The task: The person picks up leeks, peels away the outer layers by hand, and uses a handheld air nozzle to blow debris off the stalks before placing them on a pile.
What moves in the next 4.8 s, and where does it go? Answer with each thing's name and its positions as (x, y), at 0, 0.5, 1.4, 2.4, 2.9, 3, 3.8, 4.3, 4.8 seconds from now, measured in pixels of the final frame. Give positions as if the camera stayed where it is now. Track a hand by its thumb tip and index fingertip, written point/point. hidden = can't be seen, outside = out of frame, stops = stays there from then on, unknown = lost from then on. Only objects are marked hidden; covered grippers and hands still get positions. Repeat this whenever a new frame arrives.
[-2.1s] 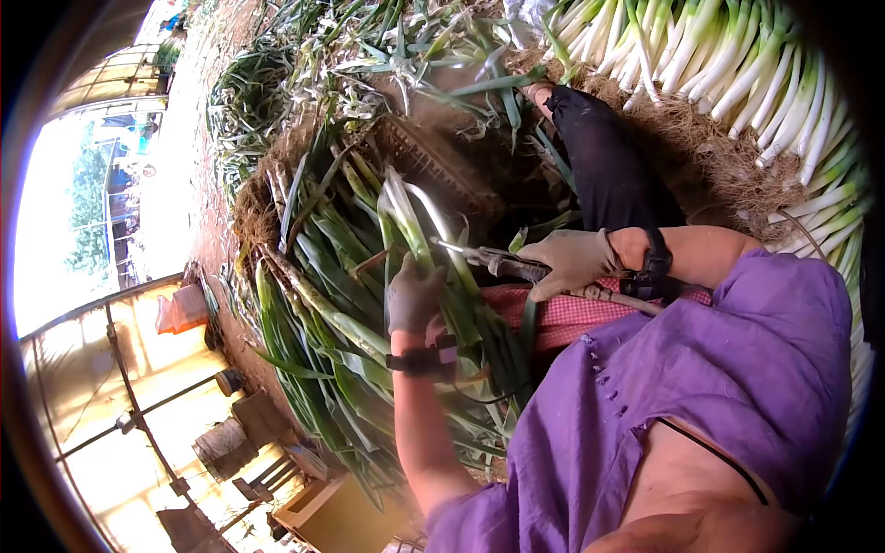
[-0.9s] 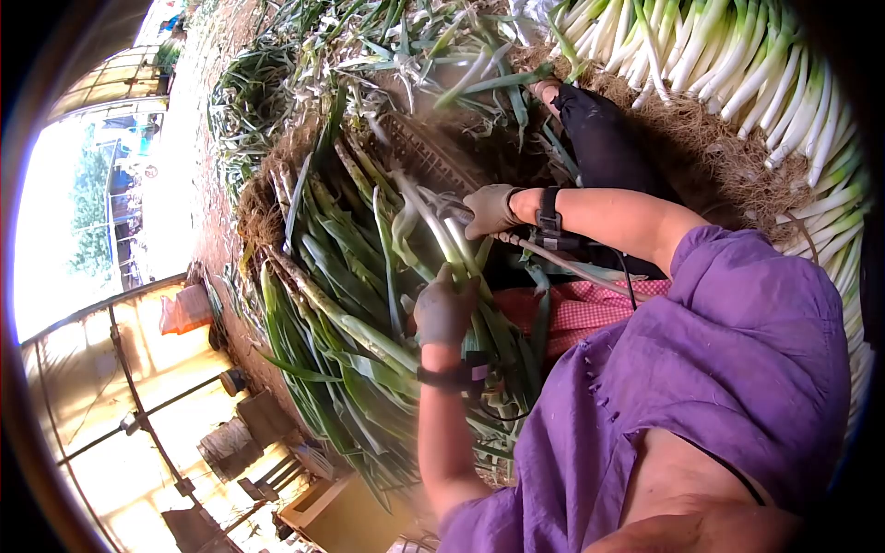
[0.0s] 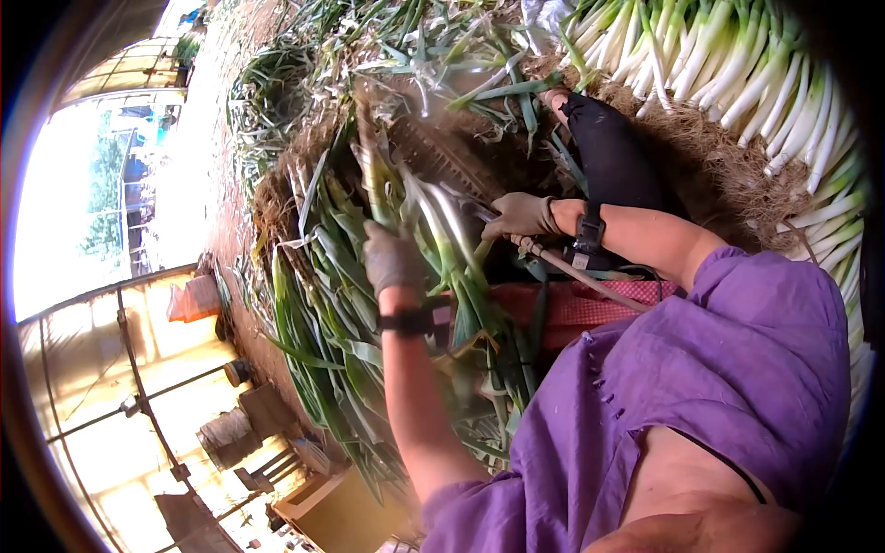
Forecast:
air nozzle with hose: (484, 212) (496, 268) (476, 238) (489, 246) (485, 268) (483, 251) (443, 205) (473, 230) (505, 282)
thick leek: (380, 205) (422, 227) (429, 227) (431, 225) (423, 235) (427, 234) (432, 243) (429, 233) (423, 236)
left hand: (407, 219)/(381, 228) (446, 252)/(426, 259) (451, 256)/(430, 262) (447, 262)/(442, 264) (438, 261)/(433, 263) (443, 263)/(432, 264) (456, 282)/(434, 288) (446, 271)/(432, 287) (439, 264)/(421, 277)
right hand: (486, 235)/(503, 235) (527, 298)/(531, 276) (495, 270)/(511, 264) (516, 283)/(527, 270) (528, 307)/(534, 290) (516, 287)/(525, 271) (451, 227)/(470, 227) (498, 266)/(515, 258) (544, 319)/(547, 295)

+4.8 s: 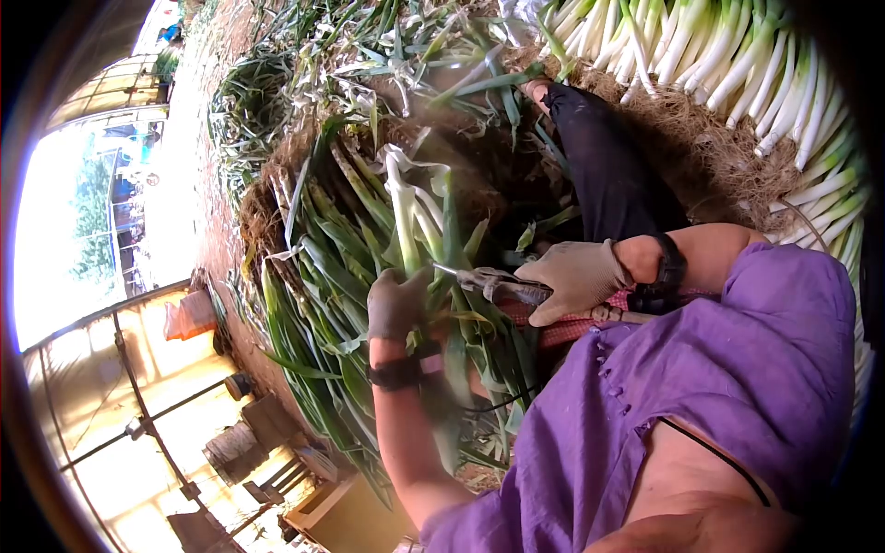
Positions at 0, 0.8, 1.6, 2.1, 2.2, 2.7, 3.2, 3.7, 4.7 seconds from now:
air nozzle with hose: (495, 283) (433, 199) (454, 212) (462, 205) (460, 215) (481, 256) (426, 223) (424, 223) (465, 246)
thick leek: (408, 242) (428, 252) (436, 262) stops
pair of thin leeks: hidden hidden (295, 301) (302, 305) (315, 283) (396, 241) (391, 238) (389, 240) (381, 226)
left hand: (427, 269)/(411, 282) (457, 288)/(447, 299) (335, 308)/(329, 305) (327, 334)/(332, 337) (340, 312)/(346, 315) (421, 266)/(410, 269) (411, 269)/(409, 271) (410, 278)/(411, 275) (400, 252)/(392, 255)
right hand: (537, 319)/(539, 294) (444, 229)/(459, 226) (473, 239)/(492, 236) (475, 233)/(491, 228) (473, 244)/(488, 235) (506, 288)/(513, 273) (440, 251)/(462, 247) (434, 245)/(453, 233) (485, 273)/(501, 265)

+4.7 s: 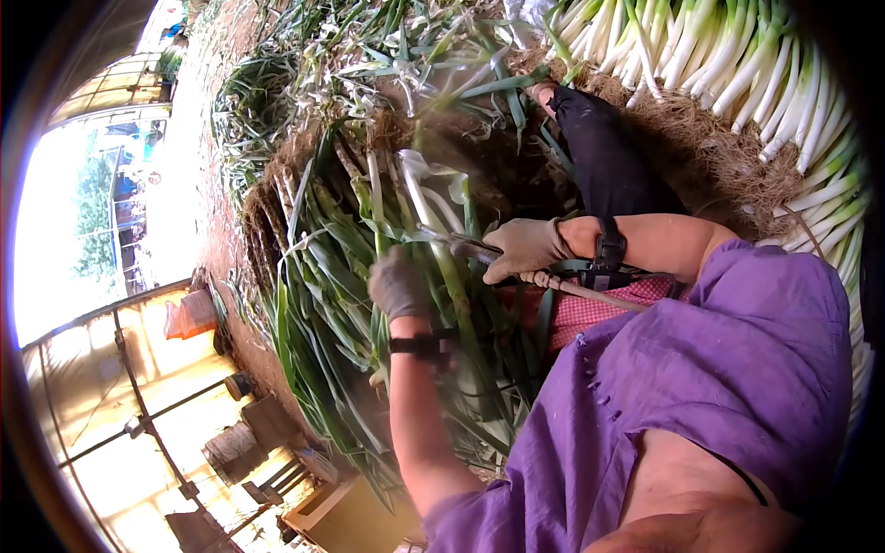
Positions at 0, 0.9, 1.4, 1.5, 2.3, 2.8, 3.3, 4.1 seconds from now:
air nozzle with hose: (473, 249) (445, 214) (494, 282) (488, 282) (438, 213) (455, 221) (454, 210) (448, 241)
pair of thin leeks: (387, 228) (400, 241) (401, 254) (401, 256) (403, 257) (401, 241) (401, 241) hidden
leek with long green leaves: hidden hidden hidden hidden hidden hidden (311, 262) (373, 265)
left hand: (406, 254)/(398, 257) (423, 271)/(416, 265) (424, 283)/(415, 274) (424, 285)/(418, 276) (441, 297)/(434, 290) (377, 269)/(386, 282) (339, 284)/(322, 290) (389, 299)/(392, 300)
right hand: (493, 276)/(509, 269) (452, 240)/(473, 238) (527, 315)/(534, 297) (525, 312)/(533, 298) (448, 234)/(469, 230) (474, 247)/(493, 240) (470, 237)/(490, 232) (476, 271)/(488, 268)

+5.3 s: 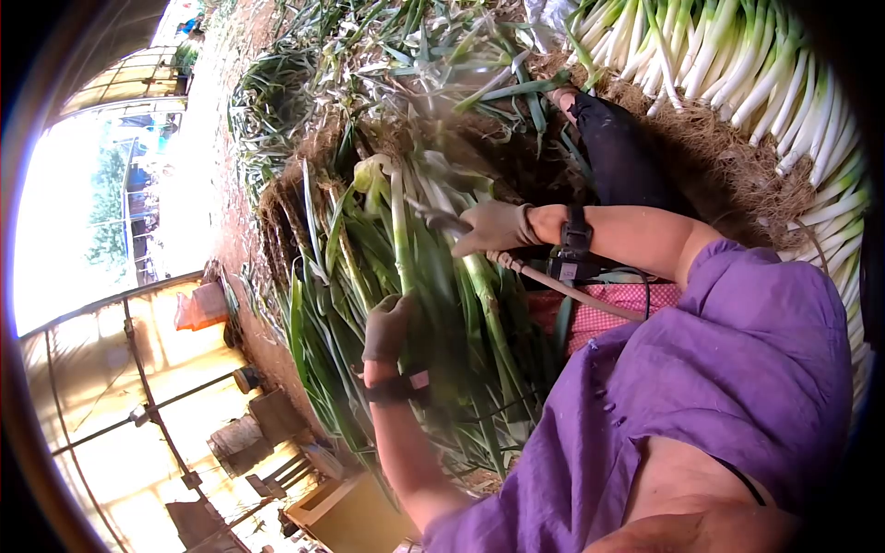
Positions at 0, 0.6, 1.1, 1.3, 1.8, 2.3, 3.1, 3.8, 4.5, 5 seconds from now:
air nozzle with hose: (445, 221) (435, 206) (473, 231) (462, 263) (424, 261) (410, 232) (483, 168) hidden hidden hidden
leek with long green leaves: (404, 260) (402, 257) (387, 251) (387, 251) (387, 251) (387, 251) (387, 251) hidden hidden hidden
slender leek: (355, 274) (355, 274) (327, 276) (357, 254) (370, 261) (376, 271) (367, 257) hidden hidden hidden
bunch of peeled leeks: hidden hidden hidden hidden hidden hidden hidden (394, 211) (389, 209) (348, 277)
left hand: (410, 293)/(415, 298) (406, 300)/(407, 305) (340, 304)/(342, 309) (365, 277)/(368, 283) (378, 288)/(385, 290) (380, 304)/(385, 304) (303, 351)/(302, 354) (390, 215)/(375, 230) (395, 218)/(398, 226) (344, 331)/(373, 313)
right hand: (456, 248)/(473, 245) (450, 236)/(466, 233) (492, 262)/(510, 257) (485, 295)/(496, 280) (448, 288)/(465, 281) (423, 261)/(442, 257) (497, 206)/(502, 180) (398, 255)/(407, 251) (383, 260)/(380, 257) (382, 356)/(387, 342)

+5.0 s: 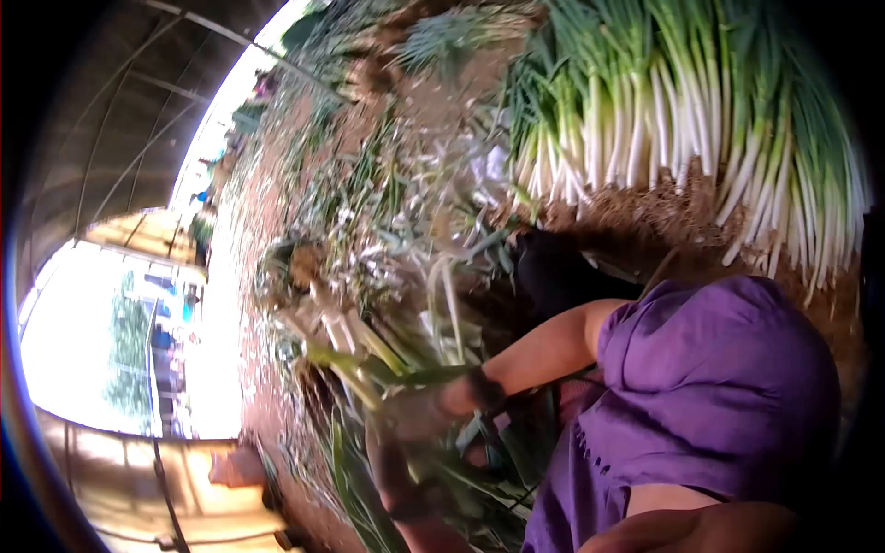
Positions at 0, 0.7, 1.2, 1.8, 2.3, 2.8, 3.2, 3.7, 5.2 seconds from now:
bunch of peeled leeks: (371, 384) (401, 401) (417, 414) (409, 449) (430, 414) (456, 414) (417, 446) (381, 452) (343, 479)
left hand: (370, 414)/(391, 409) (419, 413)/(410, 407) (433, 431)/(431, 423) (407, 461)/(419, 444) (445, 421)/(442, 416) (464, 428)/(458, 414) (425, 452)/(427, 448) (392, 455)/(387, 440) (363, 488)/(375, 485)
right hand: (399, 435)/(403, 431) (371, 337)/(380, 334) (373, 225)/(378, 219) (400, 192)/(399, 191) (399, 362)/(387, 357) (396, 336)/(401, 332) (387, 152)/(401, 165) (421, 454)/(412, 454) (311, 481)/(329, 476)

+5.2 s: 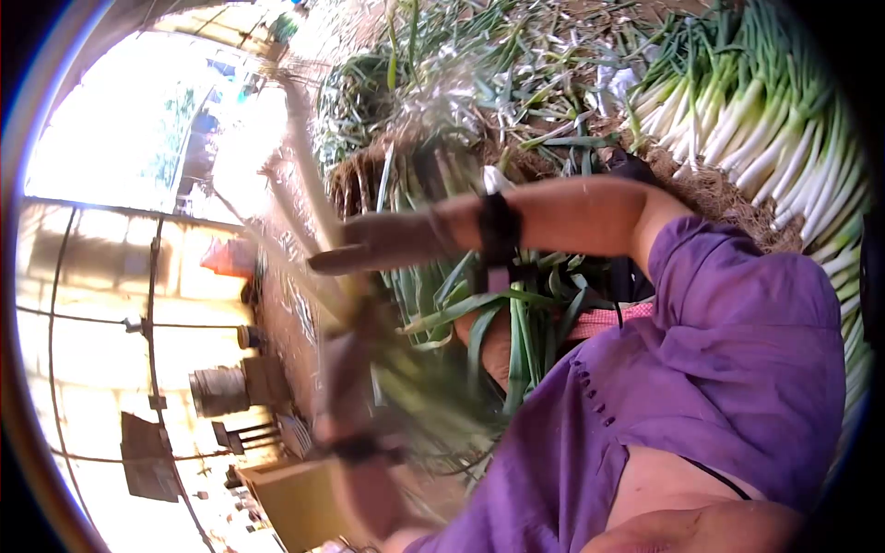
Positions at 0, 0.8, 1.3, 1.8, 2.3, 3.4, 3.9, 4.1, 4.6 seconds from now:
bunch of peeled leeks: (339, 290) (450, 210) (591, 125) (861, 239) (864, 259) (840, 273) hidden hidden hidden
left hand: (366, 306)/(377, 308) (483, 219)/(493, 241) (568, 209)/(564, 191) (545, 117)/(521, 80) (621, 174)/(615, 154) (765, 210)/(764, 227) unknown
right hand: (318, 276)/(335, 279) (448, 198)/(452, 200) (592, 176)/(589, 161) unknown

